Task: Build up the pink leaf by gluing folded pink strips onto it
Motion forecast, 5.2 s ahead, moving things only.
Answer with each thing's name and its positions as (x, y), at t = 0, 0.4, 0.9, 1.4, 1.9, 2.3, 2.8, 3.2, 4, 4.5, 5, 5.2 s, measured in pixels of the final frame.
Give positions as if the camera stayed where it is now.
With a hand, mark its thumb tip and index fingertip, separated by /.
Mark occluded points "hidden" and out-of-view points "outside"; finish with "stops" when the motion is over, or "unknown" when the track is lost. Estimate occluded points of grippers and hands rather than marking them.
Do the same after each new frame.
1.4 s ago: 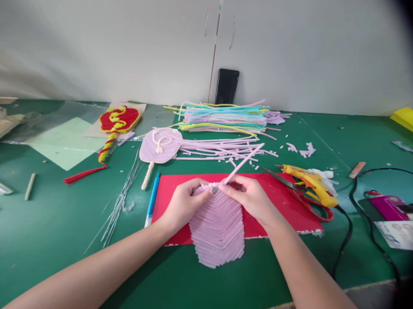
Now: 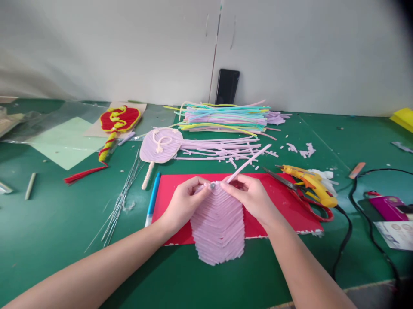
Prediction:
pink pipe-cleaner strip: (248, 163) (249, 163) (249, 163) (251, 162) (251, 162) (250, 162) (250, 162) (249, 163) (244, 164) (242, 162) stops
yellow hot glue gun: (313, 182) (313, 182) (313, 182) (313, 182) (313, 182) (313, 182) (313, 182) (313, 182) (313, 182) (309, 177) (322, 176) (318, 176)
left hand: (214, 185)/(211, 190) (209, 180)/(204, 195) (209, 183)/(205, 191) (210, 183)/(210, 185) (211, 184)/(209, 186) (210, 185)/(209, 187) (209, 185)/(209, 188) (210, 183)/(208, 189) (217, 188)/(212, 188) (217, 189)/(212, 183) stops
right hand: (223, 185)/(220, 185) (223, 184)/(220, 184) (223, 185)/(221, 185) (224, 184)/(222, 183) (225, 183)/(223, 183) (224, 183)/(222, 183) (224, 185)/(222, 185) (223, 185)/(220, 184) (260, 171)/(253, 173) (317, 191)/(317, 194) (323, 193)/(317, 186) (307, 204)/(301, 197)

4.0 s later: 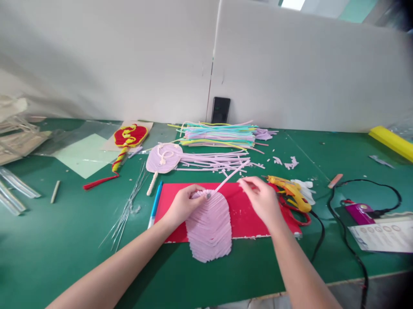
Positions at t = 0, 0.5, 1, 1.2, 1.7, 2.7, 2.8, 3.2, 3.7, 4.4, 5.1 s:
pink pipe-cleaner strip: (232, 175) (230, 173) (228, 172) (228, 173) (230, 172) (233, 171) (235, 172) (239, 176) (241, 178) (238, 178) (236, 179)
red and yellow scissors: (286, 203) (286, 203) (286, 203) (280, 200) (277, 194) (269, 210) (267, 212) (257, 213) (253, 213) (251, 213) (250, 215)
yellow hot glue gun: (290, 191) (289, 186) (297, 185) stops
left hand: (209, 194)/(206, 195) (209, 196)/(206, 190) (209, 196)/(205, 190) (209, 197)/(206, 191) (209, 195)/(208, 191) (210, 196)/(207, 195) (210, 197)/(209, 196) (212, 199)/(211, 199) stops
right hand: (243, 181)/(239, 182) (297, 199)/(298, 202) (301, 201)/(297, 195) (289, 210)/(284, 204) (285, 203)/(287, 195) (261, 217)/(268, 217) (260, 219)/(266, 218) (250, 220)/(256, 219) (244, 218)/(255, 221) (241, 218)/(256, 220) (242, 221)/(252, 222)

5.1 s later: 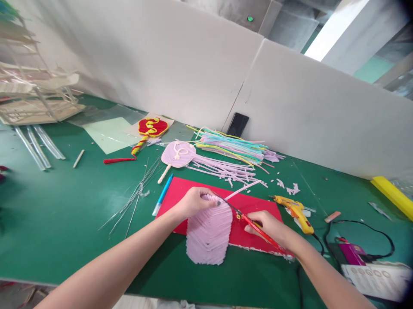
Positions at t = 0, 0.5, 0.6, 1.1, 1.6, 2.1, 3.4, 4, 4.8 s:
red and yellow scissors: (251, 223) (250, 223) (249, 221) (264, 210) (269, 222) stops
left hand: (218, 202)/(218, 202) (218, 203)/(217, 203) (217, 203)/(216, 203) (216, 202)/(217, 199) (217, 203)/(216, 196) (214, 192)/(214, 192) (214, 195)/(213, 198) (212, 191)/(217, 191) (198, 179)/(204, 181)
right hand: (242, 228)/(250, 232) (242, 228)/(250, 233) (242, 228)/(251, 233) (260, 210)/(266, 216) (236, 196)/(232, 198) (225, 196)/(222, 199) (223, 197)/(220, 199) (232, 192)/(227, 193) (241, 182)/(239, 181)

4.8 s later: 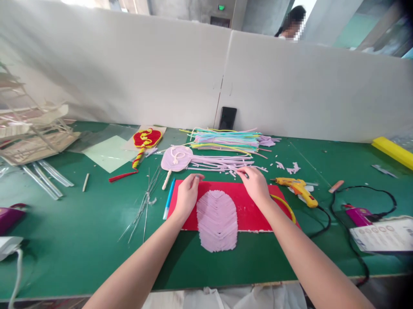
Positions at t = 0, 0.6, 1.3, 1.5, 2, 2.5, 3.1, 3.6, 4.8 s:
pink pipe-cleaner strip: (237, 173) (221, 193) (221, 201) (222, 204) (219, 201) (218, 199) (219, 198) (220, 198) (222, 195)
left hand: (198, 177)/(204, 178) (221, 193)/(220, 193) (222, 199)/(221, 202) (223, 204)/(222, 206) (207, 186)/(211, 186) (222, 219)/(219, 197) stops
right hand: (239, 172)/(237, 172) (227, 196)/(225, 196) (228, 199)/(224, 202) (229, 203)/(227, 204) (225, 196)/(222, 199) (222, 195)/(220, 198) (222, 195)/(223, 195) (228, 192)/(227, 192) (229, 189)/(231, 178)

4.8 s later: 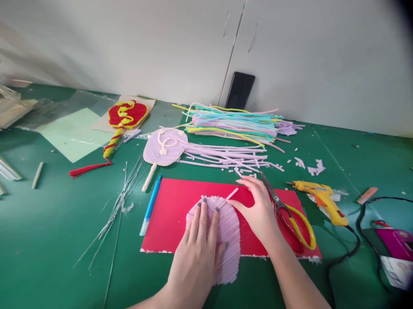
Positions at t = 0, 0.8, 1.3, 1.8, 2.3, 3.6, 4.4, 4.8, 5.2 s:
left hand: (218, 238)/(217, 211) (218, 238)/(222, 212) (220, 242)/(221, 211) (222, 242)/(222, 212) (222, 242)/(219, 211) (222, 242)/(220, 212) (223, 243)/(221, 212) (222, 240)/(220, 210) (205, 202)/(201, 198)
right hand: (233, 198)/(237, 182) (232, 199)/(233, 188) (233, 199)/(234, 188) (234, 198)/(234, 187) (233, 198)/(235, 200) (240, 205)/(222, 187) (246, 192)/(242, 187) (241, 193)/(240, 190) (239, 194)/(239, 192)

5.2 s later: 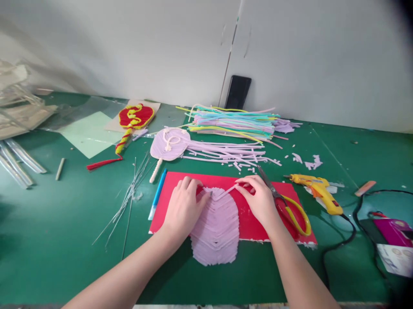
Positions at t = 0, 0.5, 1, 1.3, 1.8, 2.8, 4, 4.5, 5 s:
pink pipe-cleaner strip: (221, 196) (222, 193) (221, 190) (221, 198) (227, 208) (237, 187) (225, 207) stops
left hand: (206, 191)/(202, 188) (204, 185)/(202, 187) (210, 187)/(212, 188) (218, 198)/(219, 207) (222, 211)/(218, 224) (216, 200)/(209, 198) (223, 211)/(220, 197) (222, 210)/(218, 195) (223, 211)/(220, 193)
right hand: (237, 184)/(237, 184) (245, 179)/(245, 174) (246, 186)/(240, 187) (244, 188)/(238, 191) (243, 190)/(238, 196) (259, 178)/(252, 180) (243, 187)/(237, 192) stops

